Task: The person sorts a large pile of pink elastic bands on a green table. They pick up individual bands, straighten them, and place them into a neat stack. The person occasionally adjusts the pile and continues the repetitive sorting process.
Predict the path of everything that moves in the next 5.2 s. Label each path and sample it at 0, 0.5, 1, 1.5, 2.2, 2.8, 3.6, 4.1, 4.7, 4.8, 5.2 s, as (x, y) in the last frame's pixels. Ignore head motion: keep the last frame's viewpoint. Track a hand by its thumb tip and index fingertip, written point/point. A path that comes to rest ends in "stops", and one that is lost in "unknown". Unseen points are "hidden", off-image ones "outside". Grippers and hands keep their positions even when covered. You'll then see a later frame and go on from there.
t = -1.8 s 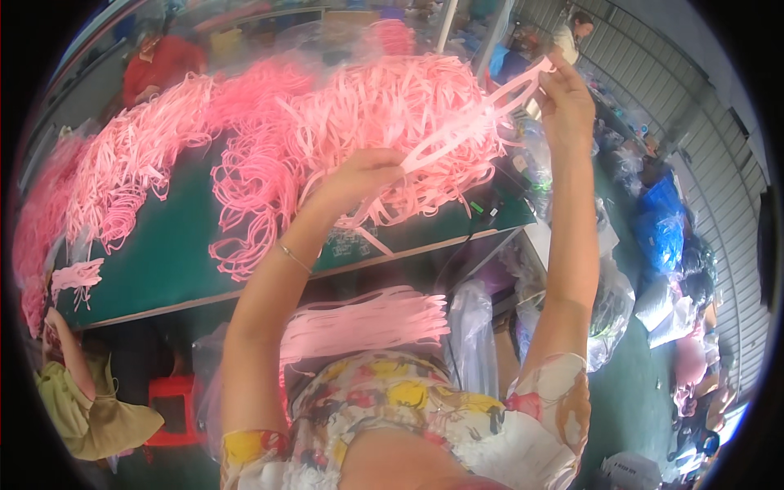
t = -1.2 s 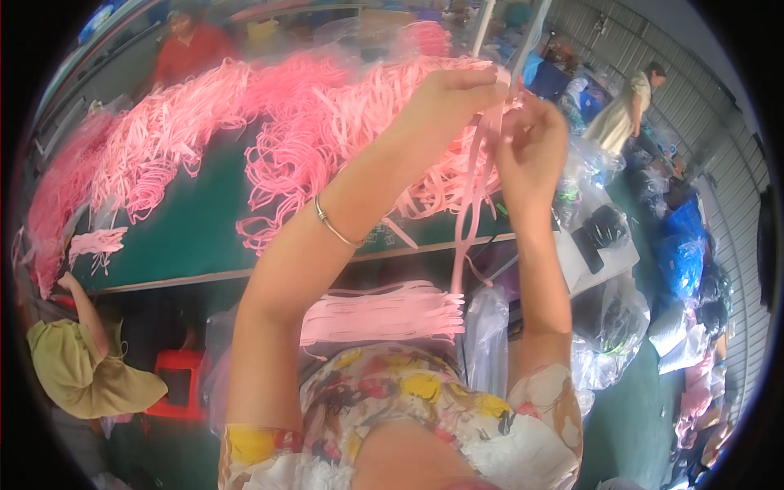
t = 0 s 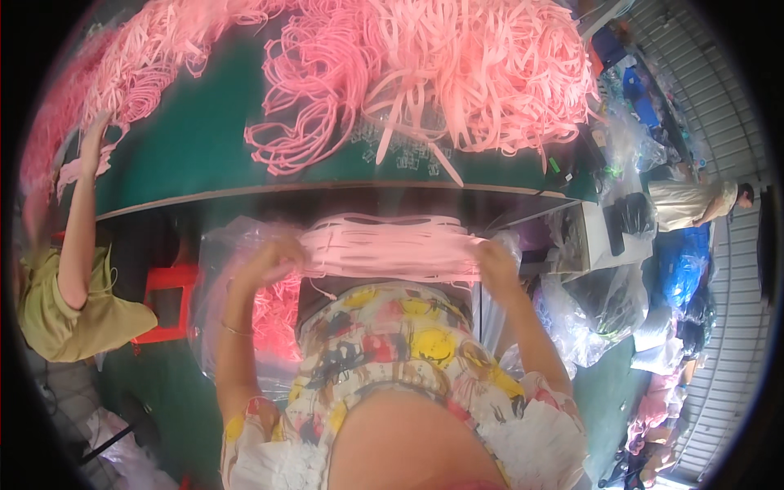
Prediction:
light pink elastic band: hidden hidden (537, 91) (569, 48) (608, 57) (555, 132) (445, 154) (376, 248) hidden hidden hidden
left hand: (297, 268)/(299, 267) (259, 289)/(275, 280) (377, 211)/(388, 199) (538, 78)/(536, 64) (554, 83)/(559, 86) (430, 175)/(435, 176) (395, 100)/(413, 113) (288, 264)/(296, 257) (264, 268)/(275, 248) (284, 250)/(288, 240) (357, 238)/(358, 235)
right hand: (479, 259)/(469, 247) (498, 158)/(499, 150) (537, 84)/(529, 85) (595, 36)/(593, 22) (661, 50)/(654, 35) (644, 99)/(634, 81) (481, 201)/(476, 196) (465, 249)/(462, 241) (480, 182)/(478, 171) (471, 147)/(470, 140) (438, 185)/(436, 179)

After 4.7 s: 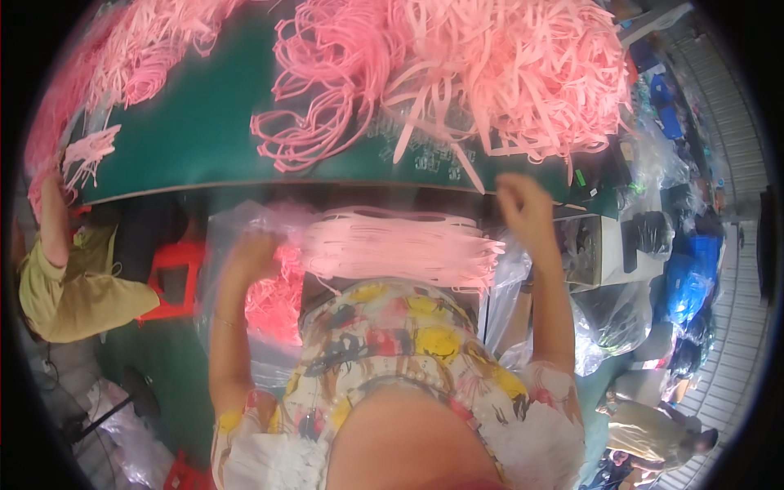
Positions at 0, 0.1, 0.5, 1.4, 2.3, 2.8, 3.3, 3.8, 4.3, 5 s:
light pink elastic band: hidden hidden hidden hidden (485, 56) (478, 70) (540, 38) (565, 63) (406, 240) hidden
left hand: (271, 258)/(283, 237) (292, 241)/(297, 230) (369, 233)/(369, 229) (354, 109)/(357, 100) (410, 134)/(412, 130) (462, 112)/(464, 103) (544, 54)/(547, 55) (506, 101)/(509, 102) (313, 253)/(317, 249) (387, 235)/(392, 220)
right hand: (502, 192)/(501, 179) (497, 155)/(497, 147) (458, 193)/(456, 185) (480, 202)/(480, 194) (483, 50)/(490, 45) (487, 51)/(490, 54) (557, 31)/(537, 24) (634, 45)/(624, 28) (495, 255)/(494, 239) (514, 55)/(522, 55)

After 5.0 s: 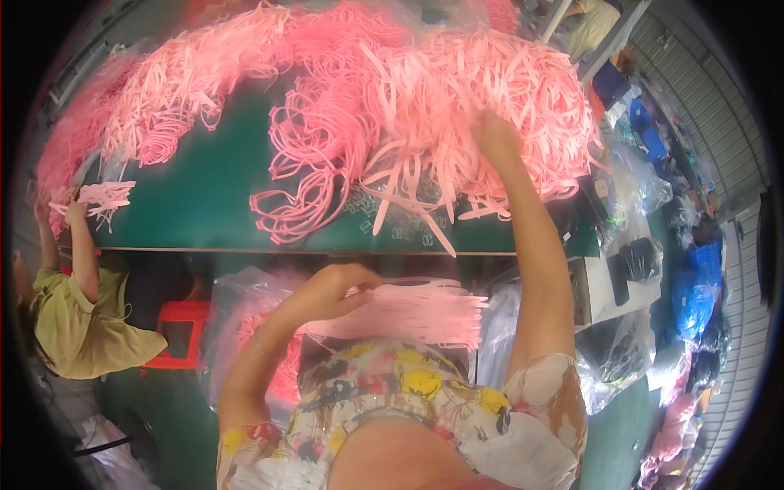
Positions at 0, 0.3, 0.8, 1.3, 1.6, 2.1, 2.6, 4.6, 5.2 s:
light pink elastic band: (477, 116) (498, 122) (509, 181) (505, 193) (460, 244) (400, 305) hidden hidden hidden
light pink elastic band: hidden hidden hidden hidden hidden hidden (476, 156) (443, 260) (390, 314)
left hand: (370, 297)/(375, 283) (448, 131)/(459, 135) (509, 203)/(522, 187) (468, 249)/(482, 238) (367, 283)/(382, 271) (322, 311)/(323, 295) (350, 291)/(353, 274) (429, 310)/(435, 289) (308, 323)/(314, 305)
right hand: (474, 120)/(483, 117) (519, 115)/(518, 110) (527, 146)/(489, 144) (557, 128)/(552, 111) (561, 199)/(557, 173) (469, 331)/(474, 315) (476, 148)/(483, 149) (454, 273)/(438, 261) (473, 324)/(472, 326)

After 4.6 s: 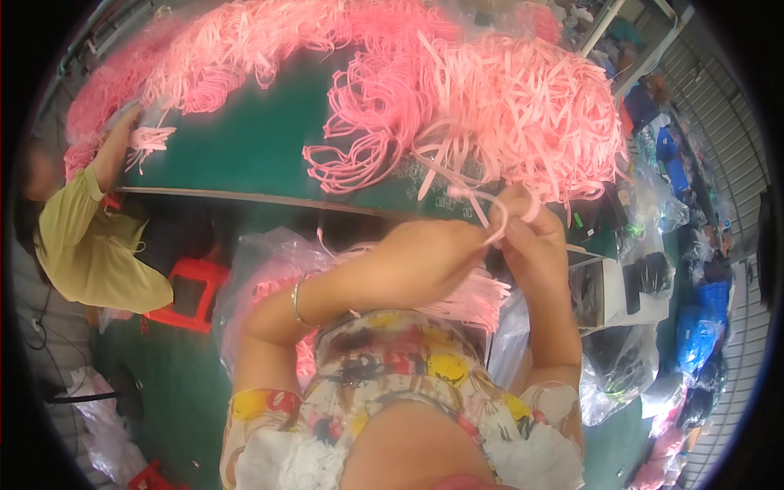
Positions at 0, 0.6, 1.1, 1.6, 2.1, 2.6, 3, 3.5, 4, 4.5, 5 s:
light pink elastic band: (495, 213) (417, 286) hidden hidden hidden hidden hidden hidden hidden hidden hidden
light pink elastic band: hidden hidden hidden (457, 178) (456, 153) (488, 143) (525, 85) (503, 56) (416, 243) hidden hidden
left hand: (475, 261)/(482, 243) (334, 285)/(343, 268) (335, 283)/(342, 268) (329, 276)/(334, 269) (349, 266)/(354, 249) (474, 130)/(480, 124) (530, 103)/(534, 89) outside (308, 215)/(307, 203) (312, 287)/(307, 279) (386, 254)/(388, 244)
right hand: (506, 223)/(491, 212) (495, 308)/(494, 310) (505, 317)/(509, 315) (476, 196)/(479, 186) (479, 163)/(480, 161) (497, 163)/(502, 153) (547, 115)/(540, 97) (512, 119)/(507, 113) (532, 270)/(526, 278) (497, 295)/(504, 283) (500, 134)/(508, 133)

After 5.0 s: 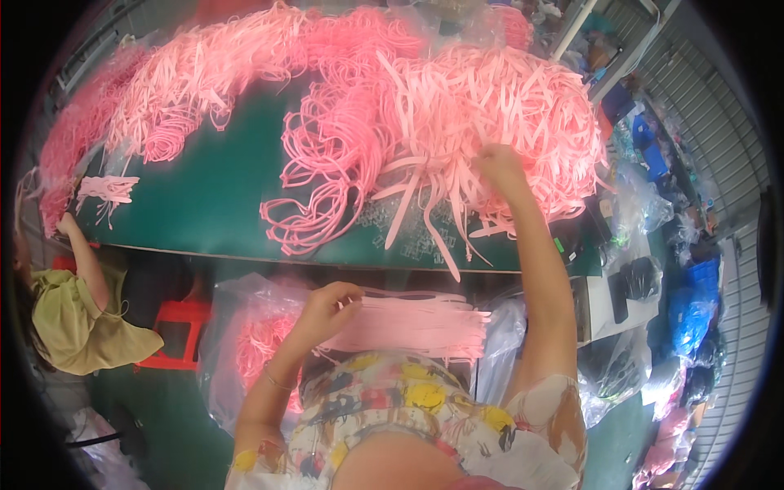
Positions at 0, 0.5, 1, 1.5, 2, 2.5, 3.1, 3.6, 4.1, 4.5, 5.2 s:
light pink elastic band: (473, 159) (542, 92) (525, 87) (445, 28) (360, 62) (412, 78) (531, 78) (587, 69) (584, 68) (476, 190) (383, 337)
left hand: (358, 305)/(360, 294) (509, 126)/(513, 111) (529, 68)/(534, 70) (452, 18)/(444, 5) (299, 34)/(292, 58) (306, 15)/(311, 36) outside (633, 26)/(617, 47) outside/(598, 15) (426, 109)/(396, 98) (292, 330)/(292, 333)
right hand: (472, 160)/(481, 157) (567, 81)/(561, 83) (518, 117)/(516, 98) (496, 82)/(484, 61) (508, 113)/(498, 102) (507, 125)/(495, 124) (525, 144)/(520, 139) (562, 115)/(553, 117) (579, 127)/(566, 131) (530, 280)/(508, 281) (464, 346)/(468, 338)

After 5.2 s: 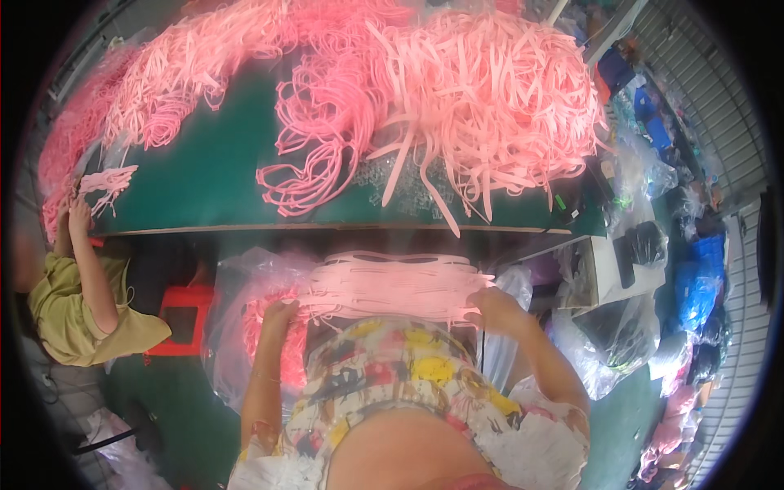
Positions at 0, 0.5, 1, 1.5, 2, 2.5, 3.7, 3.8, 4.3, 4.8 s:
light pink elastic band: hidden (488, 109) (522, 97) (572, 101) (608, 107) (593, 115) hidden hidden hidden hidden
light pink elastic band: hidden hidden hidden hidden hidden hidden (510, 83) (520, 80) (518, 122) (509, 96)
left hand: (295, 302)/(296, 305) (285, 296)/(282, 293) (487, 133)/(482, 102) (514, 113)/(513, 109) (536, 85)/(533, 83) (505, 62)/(505, 57) (364, 268)/(371, 251) (388, 249)/(390, 236) (519, 100)/(520, 101) (506, 78)/(511, 66)
right hand: (468, 308)/(472, 300) (489, 112)/(491, 104) (550, 75)/(539, 63) (635, 101)/(628, 85) (680, 145)/(679, 131) (669, 180)/(667, 167) (508, 86)/(511, 84) (521, 86)/(521, 82) (525, 137)/(518, 128) (498, 135)/(500, 123)

